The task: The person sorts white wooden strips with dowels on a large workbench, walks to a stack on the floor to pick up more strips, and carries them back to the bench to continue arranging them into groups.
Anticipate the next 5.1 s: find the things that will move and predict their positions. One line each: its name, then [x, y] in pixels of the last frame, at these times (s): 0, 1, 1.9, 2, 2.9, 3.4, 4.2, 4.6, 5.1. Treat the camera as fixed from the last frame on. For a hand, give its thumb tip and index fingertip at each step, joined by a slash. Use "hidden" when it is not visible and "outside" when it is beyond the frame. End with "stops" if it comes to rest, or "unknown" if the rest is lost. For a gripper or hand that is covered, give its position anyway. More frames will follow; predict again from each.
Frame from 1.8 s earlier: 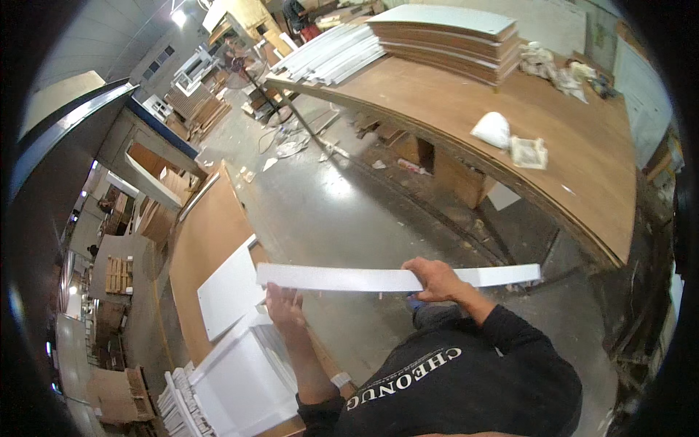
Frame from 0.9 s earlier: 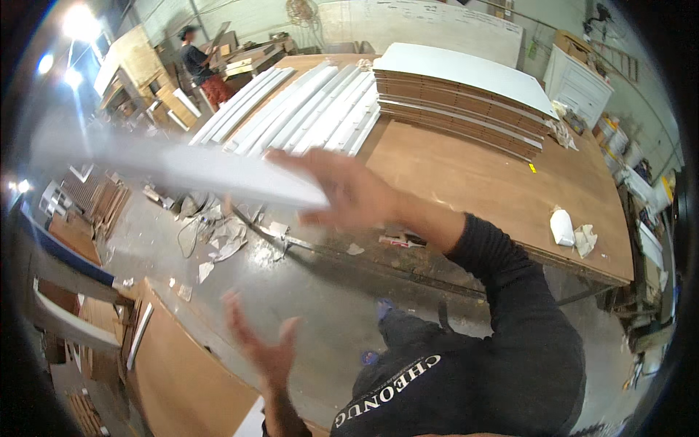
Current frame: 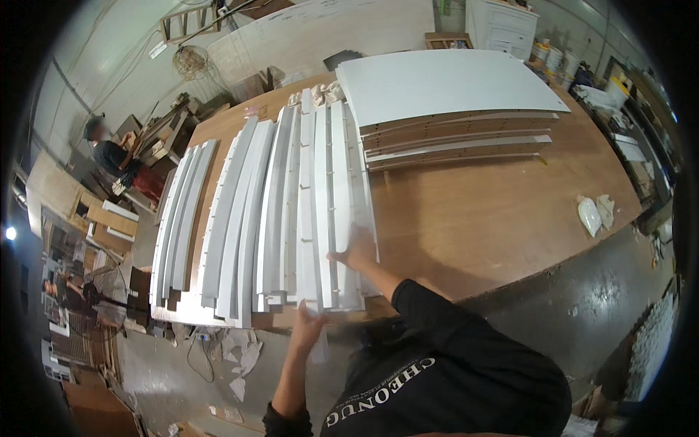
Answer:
white wooden strip with dowels: [307, 208] [321, 195] [345, 192] [340, 190] [344, 192] [335, 195] stops
white wooden strip with dowels: [221, 208] [221, 208] [221, 208] [221, 208] [225, 201] [234, 198] [303, 184] [307, 201] [325, 209]
left hand: [325, 317]/[318, 307] [336, 259]/[340, 262] [357, 252]/[344, 249] [356, 258]/[346, 256] [222, 266]/[208, 257] [228, 295]/[212, 279] [244, 162]/[262, 154] [299, 166]/[302, 164] [317, 174]/[321, 172]
right hand: [331, 255]/[357, 224] [351, 238]/[369, 216] [350, 230]/[358, 222] [335, 234]/[354, 223] [341, 241]/[361, 223] [324, 231]/[348, 208] [305, 218]/[311, 189] [361, 283]/[365, 265] [382, 306]/[384, 292]

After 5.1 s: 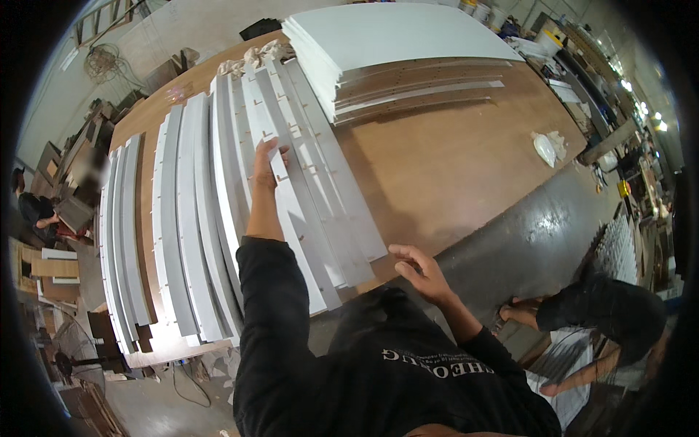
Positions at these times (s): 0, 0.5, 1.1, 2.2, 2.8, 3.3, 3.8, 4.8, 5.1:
white wooden strip with dowels: [283, 180] [304, 165] [255, 199] [249, 188] [265, 180] [265, 180] [258, 183] [175, 229] [179, 227]
left hand: [273, 141]/[274, 139] [284, 128]/[289, 129] [237, 185]/[225, 180] [193, 272]/[178, 256] [183, 243]/[178, 236] [201, 237]/[190, 229] [185, 290]/[183, 280] [221, 312]/[199, 286] [206, 313]/[193, 301]
right hand: [398, 266]/[392, 250] [383, 248]/[375, 228] [288, 274]/[290, 250] [288, 275]/[297, 239] [315, 277]/[320, 240] [317, 278]/[319, 242] [314, 266]/[319, 230] [201, 275]/[207, 232] [208, 281]/[216, 231]

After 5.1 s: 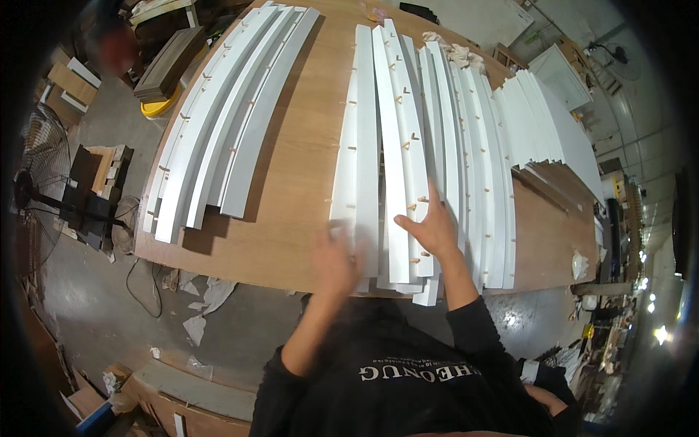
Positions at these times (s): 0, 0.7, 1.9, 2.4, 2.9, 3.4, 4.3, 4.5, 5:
white wooden strip with dowels: [344, 164] [344, 164] [344, 164] [344, 164] [333, 133] [308, 123] [298, 113] stops
left hand: [367, 250]/[354, 228] [345, 246]/[333, 230] [368, 261]/[347, 213] [368, 259]/[348, 211] [322, 251]/[308, 215] [294, 244]/[278, 214] [265, 208]/[245, 187] [240, 204]/[221, 190] [234, 224]/[222, 202]
right hand: [397, 220]/[431, 181] [400, 219]/[432, 181] [389, 218]/[427, 181] [379, 234]/[382, 202] stops

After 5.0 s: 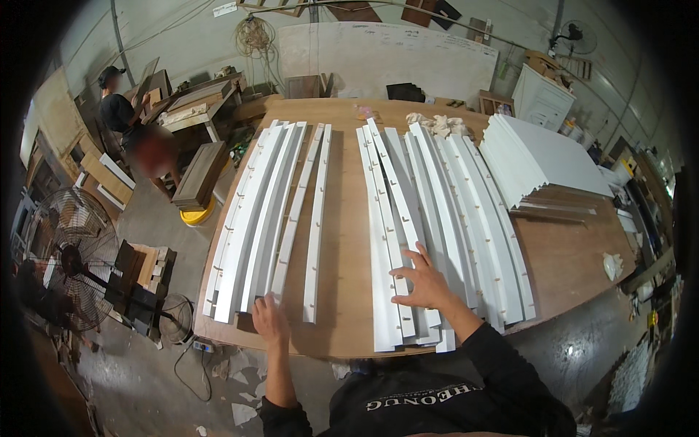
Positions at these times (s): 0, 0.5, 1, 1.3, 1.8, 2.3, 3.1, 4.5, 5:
white wooden strip with dowels: [406, 219] [406, 219] [406, 219] [406, 219] [406, 219] [406, 219] [406, 219] [433, 213] [439, 225]
white wooden strip with dowels: [292, 219] [285, 257] [178, 329] [155, 333] [175, 211] [268, 220] [305, 215] [301, 220] [301, 220]
left hand: [279, 311]/[268, 294] [266, 383]/[251, 372] [155, 336]/[137, 334] [102, 333]/[78, 324] [219, 244]/[205, 231] [274, 248]/[275, 252] [322, 240]/[306, 232] [445, 277]/[424, 244] [381, 303]/[370, 276]
right hand: [397, 300]/[395, 276] [396, 300]/[394, 276] [393, 300]/[392, 276] [390, 301]/[389, 278] [394, 299]/[394, 277] [395, 299]/[395, 277] [401, 298]/[400, 274] [458, 264]/[466, 236] [437, 289]/[462, 260]

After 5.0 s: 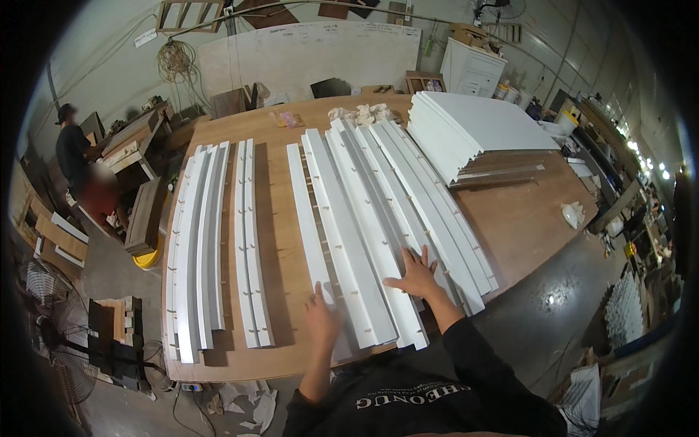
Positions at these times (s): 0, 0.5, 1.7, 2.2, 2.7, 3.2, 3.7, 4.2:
white wooden strip with dowels: [308, 235] [293, 246] [265, 237] [255, 243] stops
white wooden strip with dowels: [347, 232] [347, 232] [347, 232] [347, 232] [347, 232] [344, 221] [354, 222] [373, 218]
left hand: [335, 308]/[316, 284] [319, 309]/[310, 293] [281, 289]/[268, 268] [284, 290]/[269, 268] [374, 302]/[345, 291] [393, 321]/[356, 306] [385, 320]/[355, 304] [389, 327]/[364, 301]
right hand: [387, 283]/[408, 248] [388, 284]/[409, 247] [389, 284]/[410, 248] [391, 285]/[412, 248] [366, 281]/[383, 242] [356, 276]/[366, 242] [367, 243]/[365, 234] [384, 250]/[387, 245]

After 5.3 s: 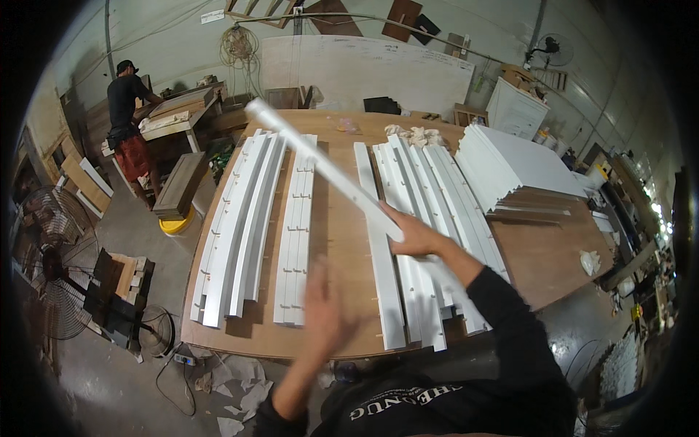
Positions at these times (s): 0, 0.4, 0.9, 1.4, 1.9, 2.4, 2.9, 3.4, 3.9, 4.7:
white wooden strip with dowels: [366, 205] [394, 288] [263, 237] [278, 223] stops
white wooden strip with dowels: [256, 219] [256, 219] [256, 219] [256, 219] [256, 219] [256, 219] [259, 216] [264, 172] [318, 227] [297, 222]
left hand: [364, 313]/[334, 269] [311, 376]/[307, 354] [264, 268]/[249, 263] [281, 235]/[269, 243] [258, 330]/[253, 325] [222, 323]/[199, 311] [311, 336]/[287, 311] [283, 286]/[275, 258] [328, 305]/[320, 281] [244, 292]/[228, 271]
right hand: [394, 246]/[386, 204] [413, 272]/[394, 259] [431, 305]/[424, 289] [475, 326]/[475, 308] [446, 309]/[442, 293] [394, 340]/[383, 325] [270, 243]/[271, 250] [313, 265]/[314, 231] [327, 228]/[332, 214] [308, 255]/[319, 250]

